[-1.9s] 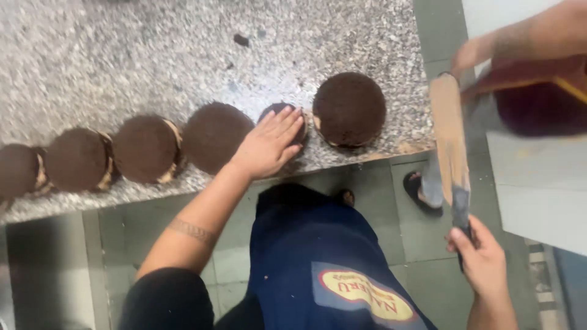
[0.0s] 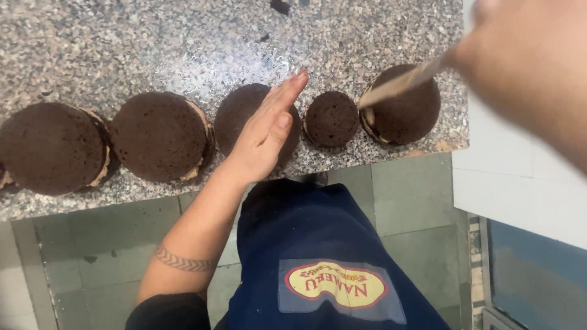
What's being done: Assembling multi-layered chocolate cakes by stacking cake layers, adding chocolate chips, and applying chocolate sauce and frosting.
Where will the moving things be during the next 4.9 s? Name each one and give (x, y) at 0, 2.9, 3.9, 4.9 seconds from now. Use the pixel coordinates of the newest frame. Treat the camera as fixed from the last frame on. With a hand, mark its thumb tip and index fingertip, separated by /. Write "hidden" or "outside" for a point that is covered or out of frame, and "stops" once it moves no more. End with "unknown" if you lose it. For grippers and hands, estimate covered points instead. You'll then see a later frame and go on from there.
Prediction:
long icing spatula with black handle: (431, 69) (239, 42) (150, 14) (236, 24)
left hand: (286, 118)/(302, 78) (126, 84)/(144, 44) (178, 99)/(174, 67) (142, 77)/(141, 43)
right hand: (519, 76)/(507, 68) (304, 56)/(294, 38) (210, 2)/outside (289, 41)/(278, 22)

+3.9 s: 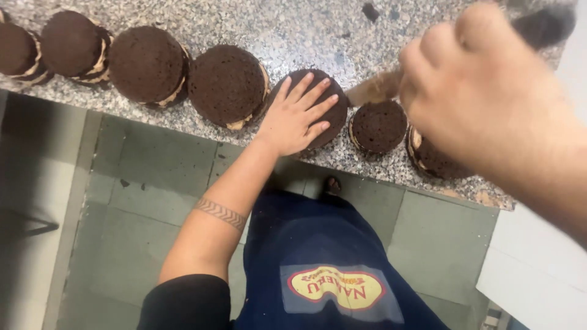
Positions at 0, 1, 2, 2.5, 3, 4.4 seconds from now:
long icing spatula with black handle: (391, 83) (435, 97) (335, 63) (376, 102) hidden (312, 70)
left hand: (326, 127)/(334, 99) (317, 106)/(325, 76) (301, 113)/(311, 87) (290, 87)/(303, 58) (275, 70)/(289, 38) (278, 107)/(284, 79)
right hand: (460, 96)/(448, 69) (495, 137)/(486, 113) (387, 66)/(392, 43) (416, 122)/(403, 92) unknown

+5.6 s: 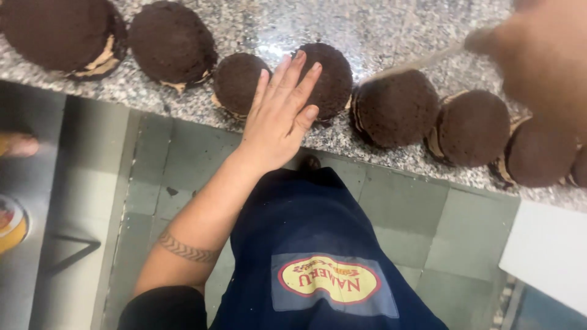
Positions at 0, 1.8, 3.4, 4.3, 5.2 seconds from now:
long icing spatula with black handle: (443, 54) (346, 66) hidden (262, 81) (351, 47)
left hand: (315, 109)/(317, 67) (271, 155)/(273, 118) (228, 145)/(237, 103) (236, 153)/(233, 116) (165, 151)/(185, 95)
right hand: (520, 72)/(482, 44) (473, 105)/(439, 60) (400, 136)/(389, 94) (305, 77)/(303, 66) (403, 45)/(366, 25)

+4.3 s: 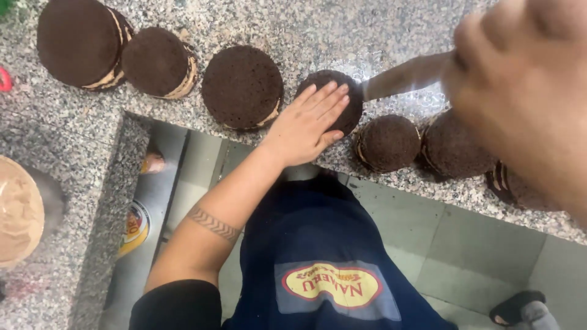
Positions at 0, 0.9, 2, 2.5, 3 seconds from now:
long icing spatula with black handle: (433, 69) (503, 55) (404, 106) (356, 67) (312, 30)
left hand: (339, 136)/(344, 100) (313, 117)/(336, 70) (343, 135)/(354, 104) (312, 79)/(329, 33) (225, 71)/(225, 23)
right hand: (486, 72)/(491, 61) (576, 62)/(530, 36) (484, 117)/(479, 98) unknown

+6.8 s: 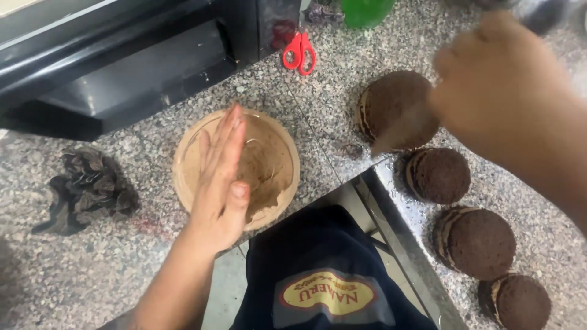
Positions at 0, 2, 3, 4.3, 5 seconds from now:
long icing spatula with black handle: (418, 119) (341, 227) stops
large green plastic bottle: (367, 10) outside outside outside outside
left hand: (239, 188)/(239, 121) outside outside outside/(365, 325) outside/(362, 295)
right hand: (473, 117)/(437, 66) outside/(377, 306) outside outside/(379, 298) (407, 316)/(366, 274)

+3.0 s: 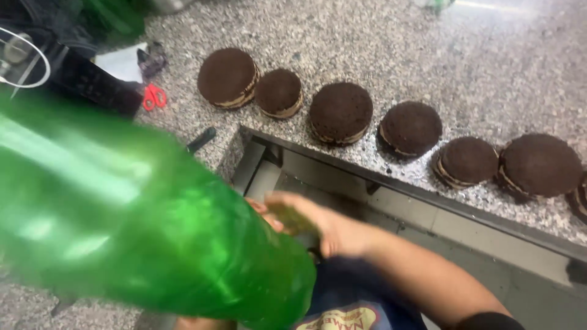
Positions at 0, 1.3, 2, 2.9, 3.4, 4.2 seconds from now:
large green plastic bottle: (151, 215) (286, 238) (274, 225) (232, 212) (247, 203) (222, 190)
left hand: (202, 280)/(266, 197) (272, 240)/(262, 207) (260, 223)/(265, 192) (210, 215)/(230, 202) (220, 198)/(233, 189) (194, 190)/(208, 179)
right hand: (331, 249)/(266, 197) (340, 187)/(302, 189) (327, 187)/(305, 182) (275, 163)/(265, 153) (294, 160)/(274, 156) (239, 133)/(234, 131)

